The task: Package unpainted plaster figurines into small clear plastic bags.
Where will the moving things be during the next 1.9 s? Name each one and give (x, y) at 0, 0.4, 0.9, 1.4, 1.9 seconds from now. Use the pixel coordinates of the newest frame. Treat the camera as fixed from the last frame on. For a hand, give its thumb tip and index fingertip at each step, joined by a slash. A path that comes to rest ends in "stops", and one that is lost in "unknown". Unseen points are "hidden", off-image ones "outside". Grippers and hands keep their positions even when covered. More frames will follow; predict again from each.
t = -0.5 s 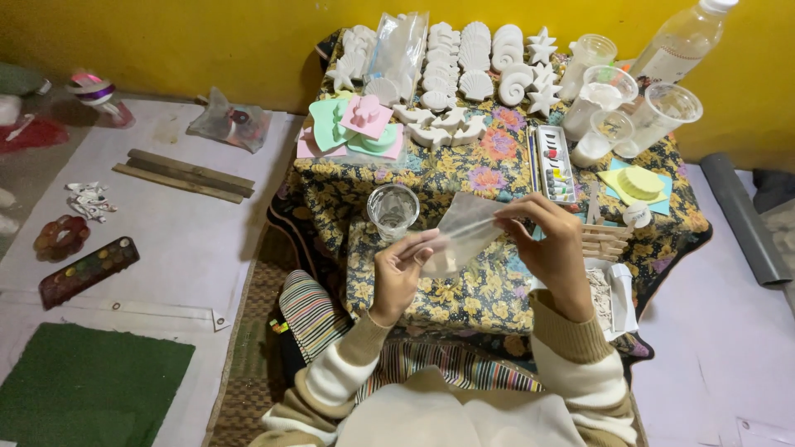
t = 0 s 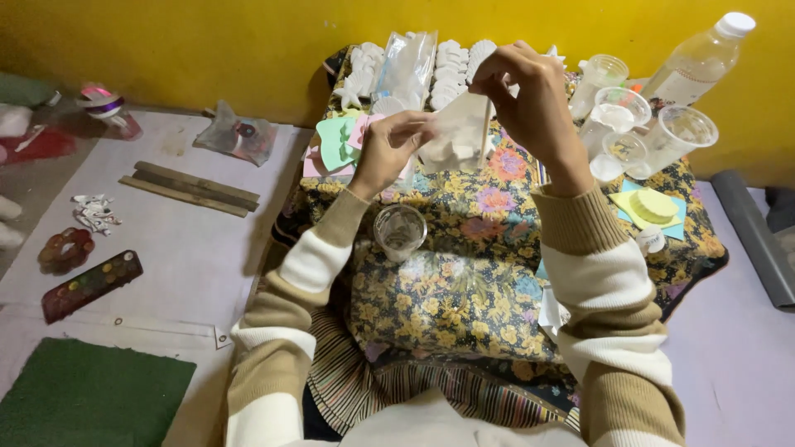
small clear plastic bag: (456, 128) (434, 86) (432, 105) (477, 120) (555, 109)
left hand: (432, 138)/(434, 113) (414, 77)/(420, 77) (421, 84)/(425, 88) (468, 95)/(474, 104) (493, 121)/(489, 120)
right hand: (477, 77)/(476, 86) (446, 39)/(477, 10) (442, 95)/(442, 97) (497, 96)/(497, 100) (565, 94)/(562, 101)

